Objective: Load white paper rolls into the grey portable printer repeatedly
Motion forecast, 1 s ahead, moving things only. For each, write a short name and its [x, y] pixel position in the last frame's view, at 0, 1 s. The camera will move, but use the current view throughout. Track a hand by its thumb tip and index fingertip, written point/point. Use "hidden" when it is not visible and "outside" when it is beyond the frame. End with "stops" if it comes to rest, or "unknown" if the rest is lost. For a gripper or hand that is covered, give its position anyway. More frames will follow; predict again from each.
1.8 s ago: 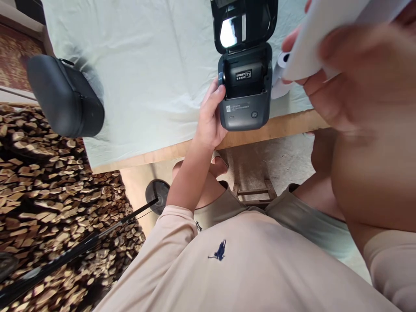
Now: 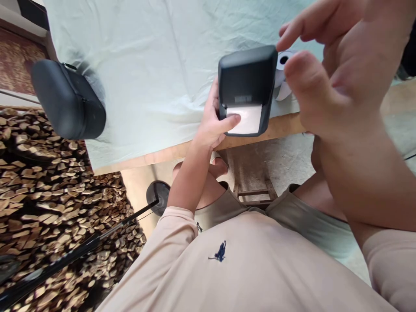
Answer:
left hand: [240, 114]/[226, 76] [218, 95]/[226, 83]

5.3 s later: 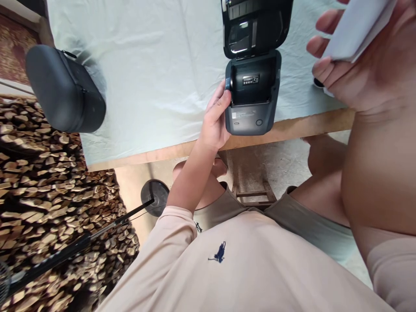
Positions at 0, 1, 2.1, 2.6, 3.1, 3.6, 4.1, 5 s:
grey portable printer: [252, 91] [257, 94] [258, 93] [257, 91] [252, 91] [256, 92] [261, 96] [261, 96]
white paper roll: [358, 30] hidden [256, 93] [255, 87] [249, 86] [257, 77] [266, 86] [264, 82]
left hand: [227, 91]/[239, 76] [242, 91]/[247, 64] [245, 105]/[241, 71] [247, 96]/[244, 65] [243, 93]/[241, 67] [247, 92]/[244, 60] [256, 101]/[249, 67] [253, 97]/[250, 69]

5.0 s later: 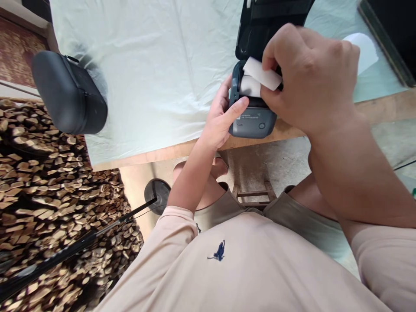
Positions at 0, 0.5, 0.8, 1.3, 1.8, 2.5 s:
grey portable printer: [254, 97] [246, 91] [253, 94] [246, 91] [243, 90] [251, 95]
white paper roll: [256, 82] [245, 90] [253, 97] [243, 119] [243, 118] [252, 83]
left hand: [245, 98]/[242, 70] [238, 91]/[244, 80] [247, 109]/[234, 68] [228, 99]/[225, 68] [214, 94]/[230, 86] [231, 91]/[244, 75]
right hand: [270, 82]/[274, 62] [260, 101]/[252, 90] [289, 50]/outside [253, 94]/[261, 45] unknown

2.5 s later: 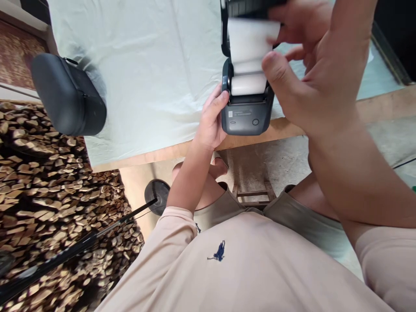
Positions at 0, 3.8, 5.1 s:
grey portable printer: [248, 95] [253, 89] [253, 89]
white paper roll: [248, 83] [298, 57] [298, 57]

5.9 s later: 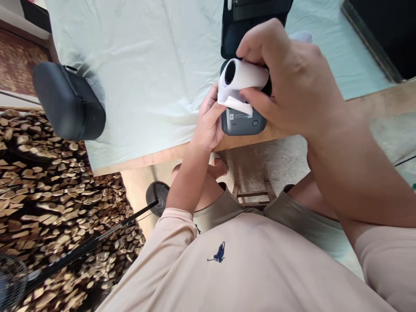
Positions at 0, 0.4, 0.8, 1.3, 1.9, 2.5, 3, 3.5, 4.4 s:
grey portable printer: [244, 97] [244, 98] [243, 97] [244, 98] [244, 97] [234, 90] [246, 98] [232, 98] [237, 95]
white paper roll: [246, 76] [249, 79] [257, 80] [245, 86] [240, 86] [233, 79] [246, 89] [227, 124] [237, 123]
left hand: [227, 97]/[232, 79] [227, 96]/[237, 82] [226, 93]/[234, 79] [226, 92]/[237, 82] [227, 90]/[236, 84] [221, 88]/[233, 78] [241, 113]/[239, 80] [219, 103]/[227, 93] [215, 100]/[223, 98]
right hand: [253, 96]/[246, 55] [249, 97]/[243, 60] [260, 96]/[249, 65] [252, 98]/[242, 77] [248, 108]/[241, 101] [241, 122]/[234, 120] [275, 62]/outside [247, 105]/[238, 67] [253, 109]/[251, 53]

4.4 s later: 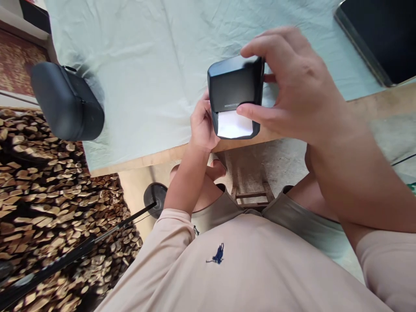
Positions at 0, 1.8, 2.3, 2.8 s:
grey portable printer: [235, 97] [249, 104] [251, 104] [250, 100]
white paper roll: [235, 124] [252, 81] hidden hidden
left hand: [213, 101]/[221, 100] [238, 103]/[239, 77] [238, 104]/[242, 80] [232, 103]/[237, 80]
right hand: [250, 110]/[248, 58] [261, 95]/[257, 82] unknown

